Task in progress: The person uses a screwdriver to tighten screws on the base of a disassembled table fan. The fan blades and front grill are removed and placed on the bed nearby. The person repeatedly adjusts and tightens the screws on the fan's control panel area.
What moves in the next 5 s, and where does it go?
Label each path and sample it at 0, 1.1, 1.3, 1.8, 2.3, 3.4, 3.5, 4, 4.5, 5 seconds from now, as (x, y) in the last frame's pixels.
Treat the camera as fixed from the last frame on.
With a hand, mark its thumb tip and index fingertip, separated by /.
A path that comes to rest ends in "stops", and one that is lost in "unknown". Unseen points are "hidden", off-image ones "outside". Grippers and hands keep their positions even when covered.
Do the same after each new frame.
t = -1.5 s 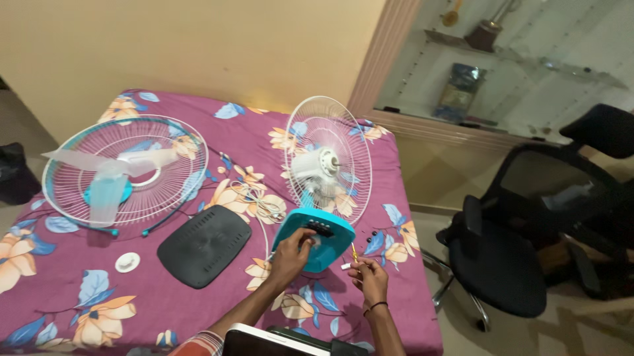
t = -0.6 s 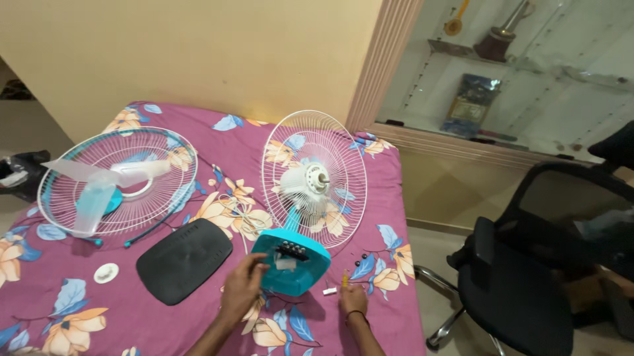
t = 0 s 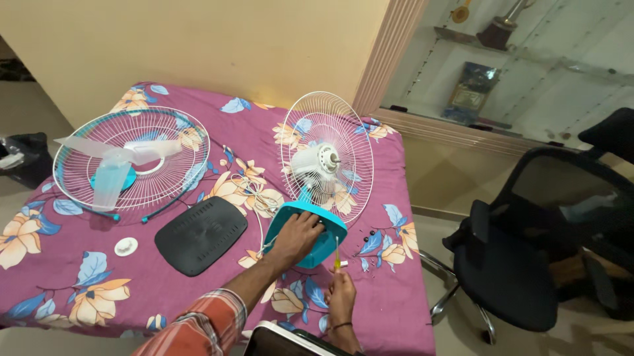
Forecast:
yellow-handled screwdriver: (337, 261) (315, 257) stops
left hand: (316, 235)/(320, 229) (300, 232)/(304, 228) (300, 232)/(304, 228) (296, 232)/(305, 226) (295, 234)/(302, 226) (295, 236)/(302, 226) (295, 237)/(302, 226) (295, 239)/(303, 227) (292, 227)/(302, 218) (294, 233)/(303, 207)
right hand: (340, 273)/(331, 272) (315, 264)/(304, 266) (315, 265)/(305, 266) (313, 263)/(303, 264) (314, 265)/(304, 266) (312, 267)/(303, 266) (312, 266)/(302, 266) (310, 264)/(302, 264) (314, 263)/(305, 263) (313, 259)/(304, 261)

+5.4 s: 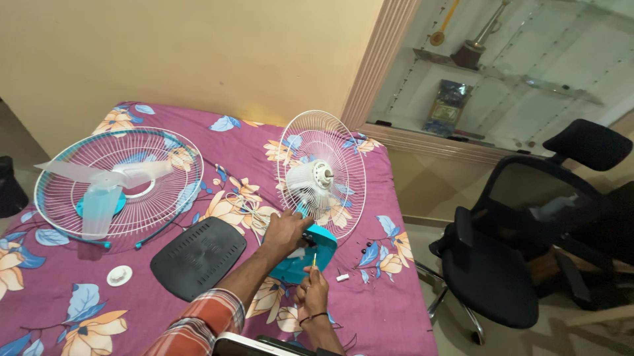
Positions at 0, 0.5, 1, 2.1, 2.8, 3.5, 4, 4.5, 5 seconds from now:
yellow-handled screwdriver: (314, 265) (319, 265) (322, 265) (318, 267) (321, 260) (322, 262) (320, 263) (322, 260) (325, 258)
right hand: (317, 267)/(305, 271) (321, 268)/(312, 274) (318, 270)/(324, 274) (321, 265)/(312, 268) (316, 263)/(323, 268) (326, 261)/(314, 260) (325, 262)/(314, 258) (321, 256)/(318, 256) (324, 263)/(328, 256)

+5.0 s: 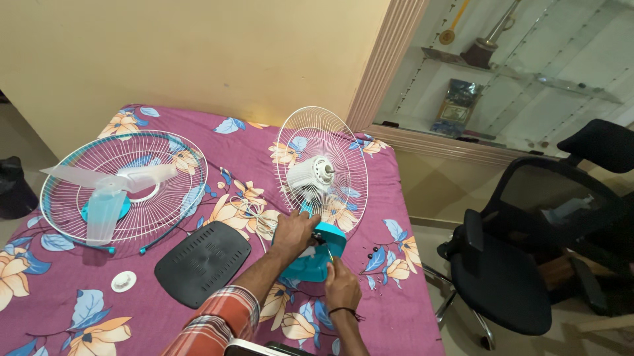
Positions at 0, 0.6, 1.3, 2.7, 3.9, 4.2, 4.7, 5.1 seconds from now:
yellow-handled screwdriver: (332, 261) (330, 267) (329, 265) (327, 265) (331, 264) (330, 275) (324, 266) (324, 264)
right hand: (330, 266)/(334, 260) (334, 266)/(323, 260) (332, 266)/(323, 259) (331, 265)/(322, 258) (328, 268)/(332, 256) (330, 274)/(327, 265) (326, 271)/(320, 264) (326, 268)/(320, 260)

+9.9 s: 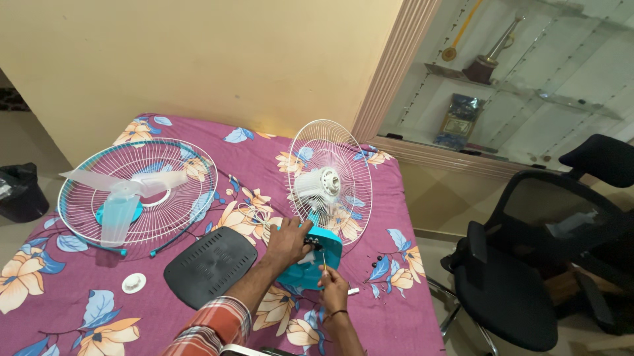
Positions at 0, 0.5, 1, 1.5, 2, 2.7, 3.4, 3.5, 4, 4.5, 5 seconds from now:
right hand: (324, 272)/(319, 268) (332, 272)/(335, 260) (317, 275)/(319, 270) (322, 276)/(316, 271) (322, 275)/(315, 271) (327, 277)/(330, 271) (331, 266)/(319, 266) (327, 268)/(317, 266) (321, 264)/(315, 263) (326, 271)/(330, 264) (324, 273)/(325, 260)

